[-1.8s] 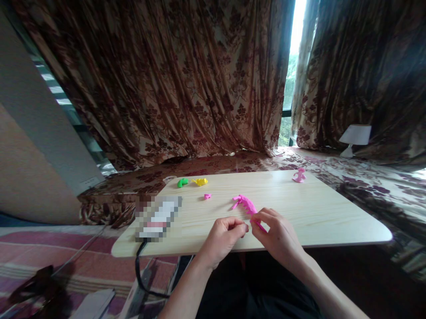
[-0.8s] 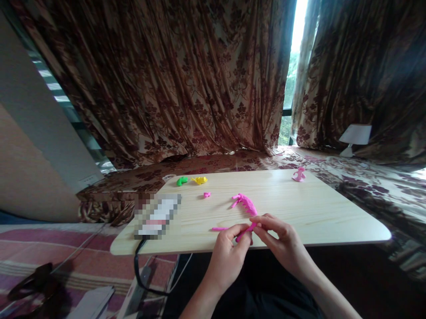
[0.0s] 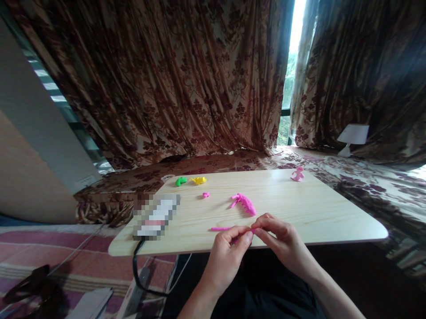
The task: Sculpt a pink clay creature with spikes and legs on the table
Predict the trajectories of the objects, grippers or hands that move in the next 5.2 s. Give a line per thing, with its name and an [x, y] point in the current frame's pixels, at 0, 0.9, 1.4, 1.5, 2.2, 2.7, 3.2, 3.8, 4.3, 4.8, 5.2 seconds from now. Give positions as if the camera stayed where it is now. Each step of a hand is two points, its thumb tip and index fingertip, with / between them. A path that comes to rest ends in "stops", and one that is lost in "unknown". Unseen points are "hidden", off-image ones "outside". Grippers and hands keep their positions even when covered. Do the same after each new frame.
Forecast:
pink clay creature body with spikes: [246, 203] [246, 203] [246, 203] [246, 203] [246, 203] [246, 203] [246, 203] [246, 203] [240, 199] [230, 197] [229, 198]
thin pink clay leg strip: [248, 231] [252, 230] [256, 234] [252, 230] [248, 221] [254, 222] [256, 223] [233, 220] [224, 220] [227, 222] [225, 226]
left hand: [252, 233]/[259, 231] [235, 243]/[242, 229] [250, 235]/[254, 237] [244, 232]/[249, 234] [244, 223]/[246, 222] [246, 222]/[248, 220] [244, 222]/[248, 221] [238, 223]/[240, 218] [225, 221]/[229, 218] [228, 222]/[233, 217] [229, 224]/[233, 217]
right hand: [257, 229]/[253, 235] [259, 254]/[252, 230] [278, 242]/[267, 221] [278, 236]/[267, 220] [266, 230]/[260, 217] [265, 222]/[257, 220] [271, 223]/[262, 216] [258, 196]/[254, 198] [242, 197]/[245, 201] [232, 197]/[232, 195] [231, 199]/[230, 197]

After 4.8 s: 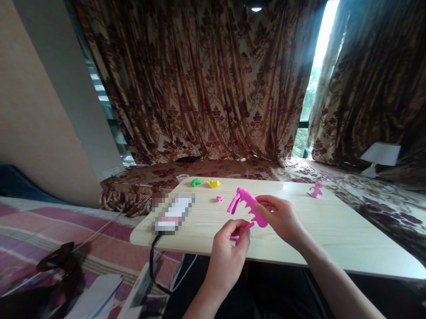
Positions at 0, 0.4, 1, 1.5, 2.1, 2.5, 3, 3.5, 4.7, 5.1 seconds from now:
pink clay creature body with spikes: [251, 204] [249, 204] [248, 208] [248, 210] [251, 211] [248, 210] [240, 203] [218, 205] [237, 211] [241, 212]
thin pink clay leg strip: [247, 228] [245, 232] [245, 235] [245, 235] [245, 236] [246, 232] [248, 226] [235, 220] hidden hidden
thin pink clay leg strip: [235, 238] [235, 238] [235, 238] [235, 238] [235, 238] [235, 238] [235, 238] [235, 238] [250, 234] [252, 237]
left hand: [248, 228]/[252, 224] [249, 231]/[253, 224] [249, 231]/[253, 226] [251, 229]/[256, 225] [251, 231]/[256, 226] [251, 229]/[257, 225] [238, 215]/[239, 207] [217, 211]/[217, 208] [236, 219]/[237, 212] [241, 219]/[239, 212]
right hand: [254, 204]/[252, 202] [252, 206]/[250, 204] [249, 209]/[248, 208] [249, 208]/[247, 209] [254, 209]/[249, 211] [252, 209]/[249, 206] [243, 207]/[241, 200] [256, 215]/[250, 214] [257, 239]/[244, 232] [253, 240]/[243, 235]

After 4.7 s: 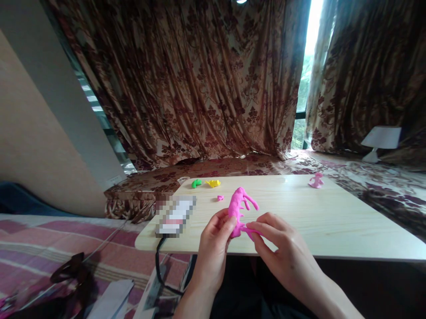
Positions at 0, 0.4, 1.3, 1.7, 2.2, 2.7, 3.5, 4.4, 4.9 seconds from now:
pink clay creature body with spikes: [235, 209] [239, 210] [244, 215] [258, 234] [248, 249] [251, 255] [249, 257] [245, 241] [260, 198]
thin pink clay leg strip: [251, 230] [254, 233] [260, 235] [271, 263] [263, 284] [270, 290] [273, 283] [264, 258] hidden
left hand: [235, 217]/[235, 210] [239, 217]/[237, 210] [239, 219]/[239, 216] [254, 228]/[255, 211] [252, 226]/[256, 219] [257, 230]/[261, 222] [257, 227]/[260, 223] [247, 218]/[249, 213] [272, 202]/[273, 200]
right hand: [257, 235]/[243, 229] [252, 237]/[243, 233] [255, 236]/[245, 228] [265, 224]/[259, 229] [266, 226]/[260, 228] [269, 228]/[266, 234] [272, 232]/[267, 233] [285, 246]/[270, 235] [292, 214]/[284, 207]

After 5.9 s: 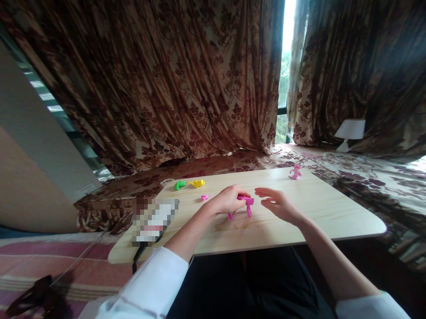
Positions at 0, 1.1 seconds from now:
left hand: [248, 202]/[252, 202] [238, 206]/[238, 200]
right hand: [263, 202]/[255, 191] [258, 194]/[254, 190]

